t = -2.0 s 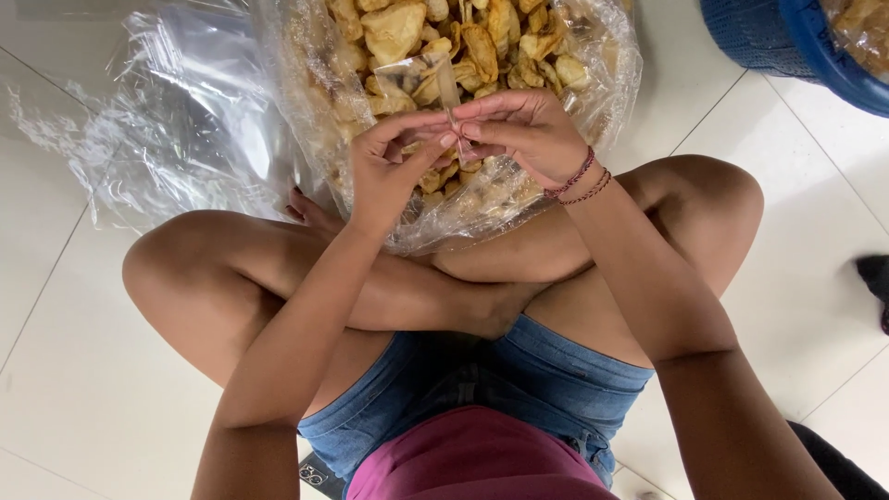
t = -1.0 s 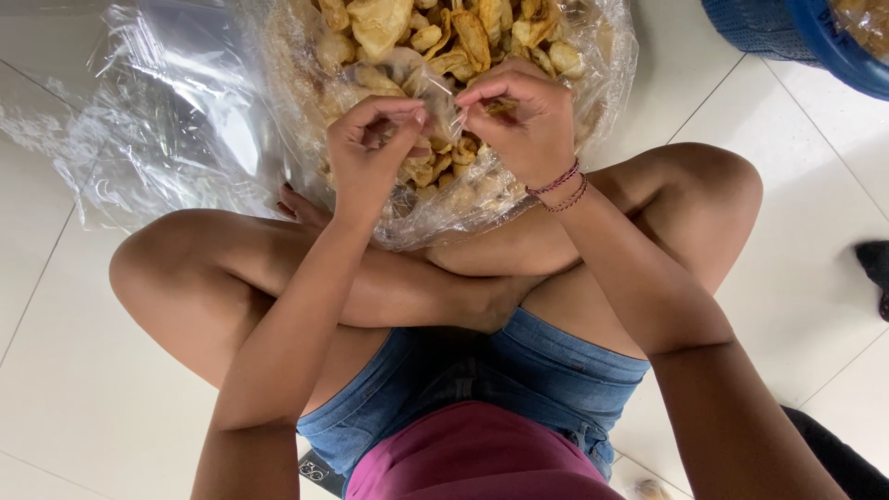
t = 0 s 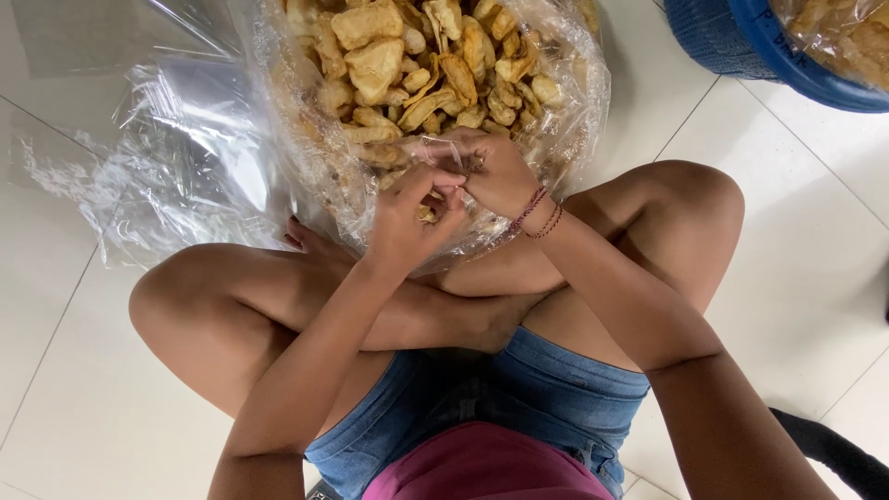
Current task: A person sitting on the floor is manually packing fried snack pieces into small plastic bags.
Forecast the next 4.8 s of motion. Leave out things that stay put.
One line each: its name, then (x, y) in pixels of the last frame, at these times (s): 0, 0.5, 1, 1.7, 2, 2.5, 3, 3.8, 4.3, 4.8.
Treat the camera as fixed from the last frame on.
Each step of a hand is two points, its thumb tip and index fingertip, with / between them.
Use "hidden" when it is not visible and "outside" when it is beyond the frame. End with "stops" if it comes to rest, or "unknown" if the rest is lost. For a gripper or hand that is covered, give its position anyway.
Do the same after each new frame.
small clear plastic bag: (428, 150) (433, 135) (388, 178) (352, 161) (345, 157) (351, 154) (362, 165) (359, 154) (343, 148) (321, 140)
long orange fried snack piece: (474, 46) (474, 46) (474, 46) (459, 87) (423, 129) (378, 175) (378, 172) (364, 153) (318, 134) (276, 128)
left hand: (463, 193)/(461, 182) (443, 212)/(415, 148) (413, 192)/(382, 115) (313, 147)/(342, 108) (303, 143)/(332, 105) (332, 147)/(342, 126) (341, 149)/(355, 123) (350, 149)/(379, 123) (345, 137)/(362, 115) (277, 131)/(297, 100)
right hand: (440, 167)/(425, 159) (461, 142)/(446, 118) (408, 218)/(395, 175) (464, 105)/(476, 100) (454, 124)/(456, 108) (412, 176)/(423, 176) (402, 175)/(410, 176) (401, 176)/(398, 174) (423, 162)/(407, 155) (415, 196)/(417, 174)

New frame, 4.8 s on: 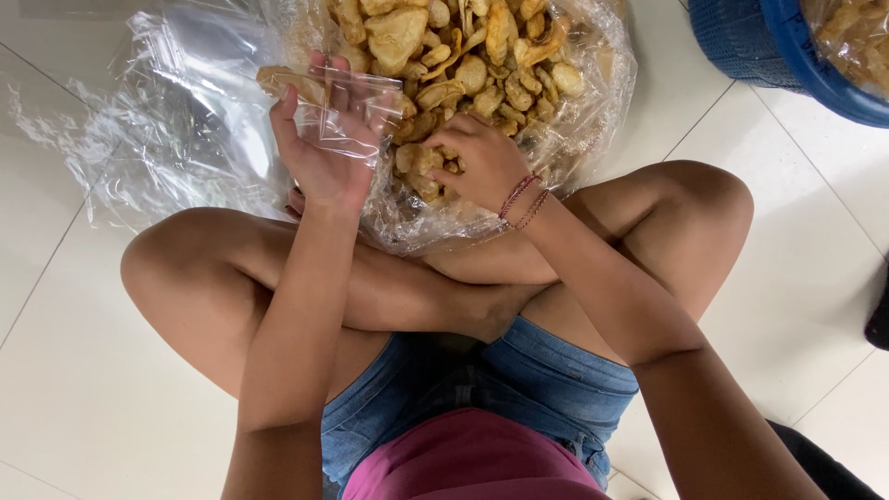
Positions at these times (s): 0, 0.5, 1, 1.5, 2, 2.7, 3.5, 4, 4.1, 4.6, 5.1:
small clear plastic bag: (336, 104) (335, 104) (344, 107) (367, 117) (382, 102) (412, 104) (436, 88) (434, 98) (436, 95) (436, 92) (446, 111)
long orange fried snack piece: (293, 85) (294, 83) (318, 87) (325, 91) (355, 67) (364, 74) (388, 88) (396, 92) (397, 90) (394, 87) (407, 95)
pale wide fried snack piece: (421, 162) (424, 142) (418, 144) (406, 140) (384, 120) (417, 115) (454, 96) (464, 93) (463, 92) (458, 91) (461, 119)
left hand: (291, 90)/(314, 58) (295, 89)/(319, 60) (351, 102)/(370, 81) (368, 104)/(372, 82) (396, 104)/(421, 86) (436, 137)/(427, 121) (414, 122)/(372, 59) (411, 110)/(381, 71) (414, 114)/(381, 70) (412, 114)/(381, 67) (409, 114)/(372, 79)
right hand: (425, 173)/(428, 151) (446, 161)/(435, 134) (437, 166)/(430, 136) (423, 166)/(437, 143) (427, 149)/(417, 137) (450, 128)/(450, 106) (494, 84)/(523, 90) (494, 125)/(480, 66) (499, 121)/(480, 72) (491, 107)/(489, 85) (492, 132)/(485, 105)

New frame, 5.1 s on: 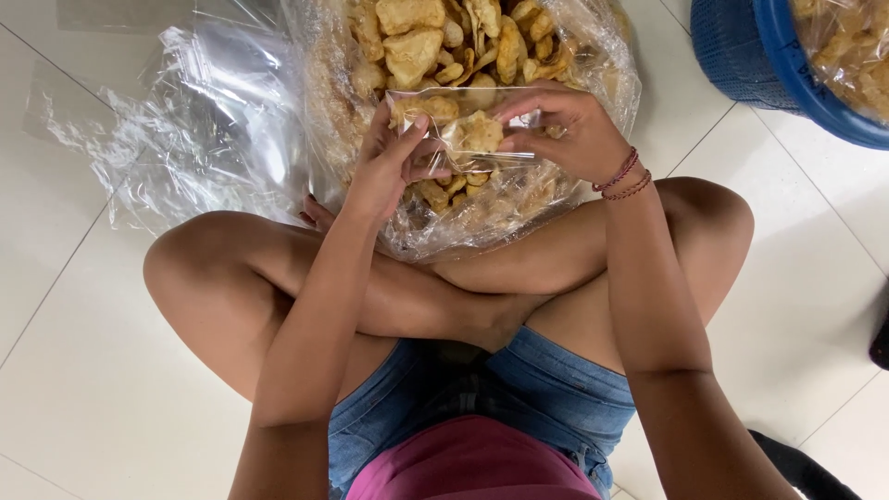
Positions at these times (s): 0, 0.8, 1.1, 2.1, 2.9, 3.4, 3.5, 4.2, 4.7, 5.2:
small clear plastic bag: (458, 125) (459, 125) (455, 128) (443, 131) (455, 133) (488, 101) (564, 25) (699, 96) stops
long orange fried snack piece: (424, 110) (420, 112) (423, 118) (418, 111) (417, 116) (460, 86) outside (689, 73) stops
pale wide fried snack piece: (472, 133) (469, 137) (476, 137) (444, 148) (419, 142) (470, 123) (542, 48) (683, 96) stops
left hand: (423, 128)/(388, 95) (437, 135)/(428, 102) (444, 144)/(426, 112) (435, 129)/(426, 101) (433, 141)/(419, 123) (439, 138)/(427, 106) (425, 119)/(424, 97) (361, 99)/(365, 91) (285, 132)/(206, 95) (255, 127)/(246, 107)
right hand: (502, 146)/(496, 120) (518, 144)/(506, 124) (499, 140)/(501, 115) (488, 167)/(468, 151) (506, 149)/(484, 137) (527, 112)/(522, 113) (607, 53)/(612, 46) (679, 90)/(687, 65) (717, 94)/(753, 81) (637, 71)/(644, 59)

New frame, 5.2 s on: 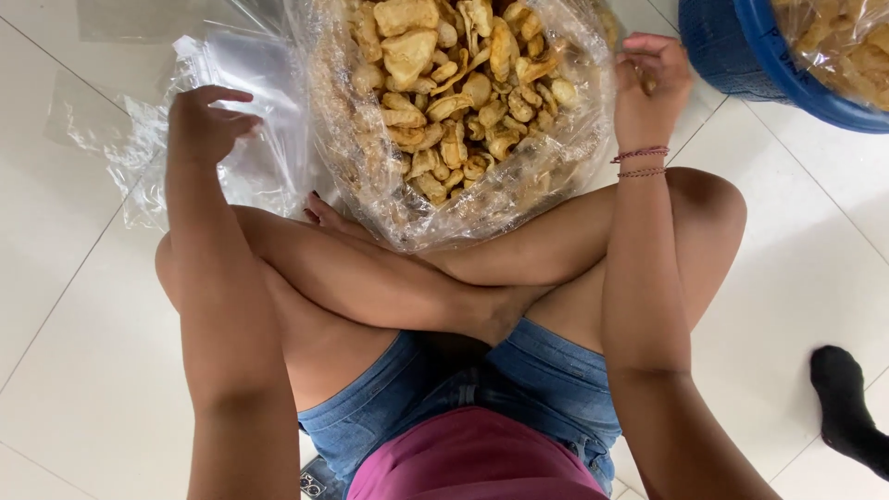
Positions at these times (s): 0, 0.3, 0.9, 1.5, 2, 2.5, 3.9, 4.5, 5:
small clear plastic bag: hidden (206, 114) (379, 125) (424, 160) (394, 149) (290, 158) (389, 116) (376, 118) (360, 137)
left hand: (259, 122)/(250, 104) (187, 102)/(202, 95) (372, 129)/(362, 122) (437, 157)/(416, 160) (199, 102)/(170, 104) (177, 97)/(172, 119) (409, 162)/(409, 149) (396, 140)/(391, 78) (332, 120)/(364, 77)
right hand: (622, 58)/(627, 46) (629, 49)/(627, 41) (482, 126)/(492, 121) (430, 175)/(447, 146) (415, 175)/(418, 151) (316, 179)/(313, 149) (433, 150)/(427, 140) (414, 176)/(399, 136) (466, 96)/(471, 68)

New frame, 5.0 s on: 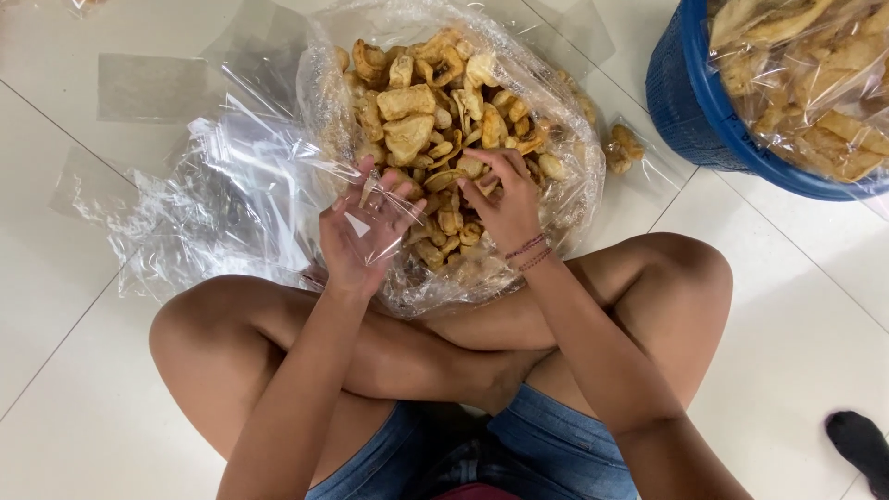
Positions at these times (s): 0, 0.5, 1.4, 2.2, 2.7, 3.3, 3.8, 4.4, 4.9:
long yellow fried snack piece: (444, 179) (442, 194) (377, 221) (380, 211) (355, 208) (348, 207) (344, 206) (345, 207) (352, 210)
small pale fried snack piece: hidden hidden hidden hidden hidden (497, 191) (489, 197) (418, 221) (406, 216)
left hand: (339, 201)/(369, 161) (300, 194)/(352, 160) (323, 198)/(375, 173) (344, 195)/(383, 164) (352, 199)/(365, 161) (329, 199)/(353, 161) (323, 198)/(346, 160) (325, 198)/(349, 160) (342, 203)/(361, 162)
right hand: (462, 177)/(467, 153) (482, 192)/(485, 183) (401, 256)/(399, 252) (433, 223)/(418, 222) (447, 231)/(426, 223) (486, 198)/(488, 194) (486, 195)/(477, 173) (430, 246)/(429, 219) (429, 220)/(427, 216)

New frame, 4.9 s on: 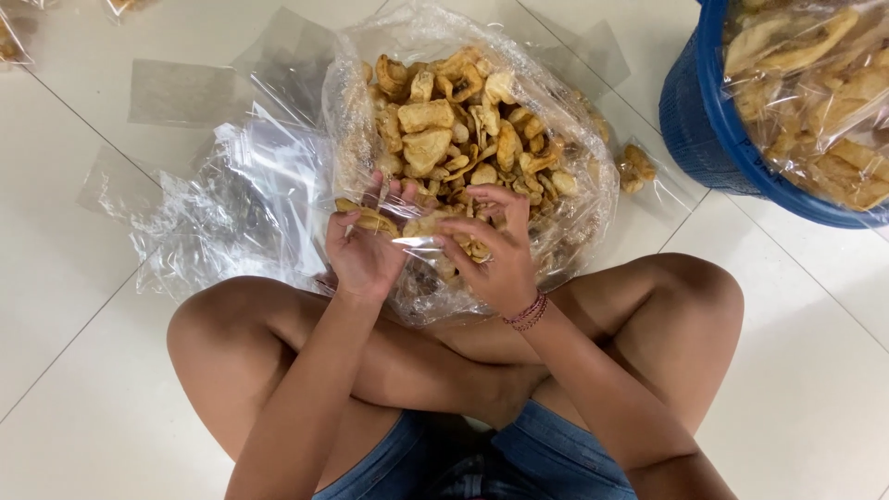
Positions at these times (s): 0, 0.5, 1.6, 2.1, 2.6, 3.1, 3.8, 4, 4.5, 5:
small clear plastic bag: (389, 229) (393, 234) (424, 225) (744, 213) (714, 240) stops
long yellow fried snack piece: (368, 218) (373, 220) (404, 221) (719, 199) (711, 259) hidden hidden hidden hidden hidden
small pale fried snack piece: (424, 226) (419, 245) (435, 222) (755, 205) (713, 248) stops
small clear plastic bag: hidden hidden hidden hidden hidden (283, 205) (397, 247) (440, 239) (443, 207) (414, 236)
small clear plastic bag: hidden hidden hidden hidden hidden hidden hidden (497, 187) (587, 165) (577, 131)
left hand: (359, 211)/(379, 173) (369, 217)/(386, 181) (402, 201)/(409, 200) (376, 202)/(386, 181) (315, 173)/(324, 149) (305, 228)/(272, 204) (407, 222)/(392, 209) (456, 227)/(437, 230) (423, 217)/(418, 190) (425, 213)/(408, 207)
right hand: (444, 231)/(442, 227) (441, 235)/(432, 231) (463, 219)/(453, 212) (812, 224)/(796, 209) (776, 238)/(782, 229) (544, 191)/(535, 194) (489, 255)/(473, 212) (487, 235)/(480, 217) (614, 153)/(613, 150) (629, 174)/(620, 170)

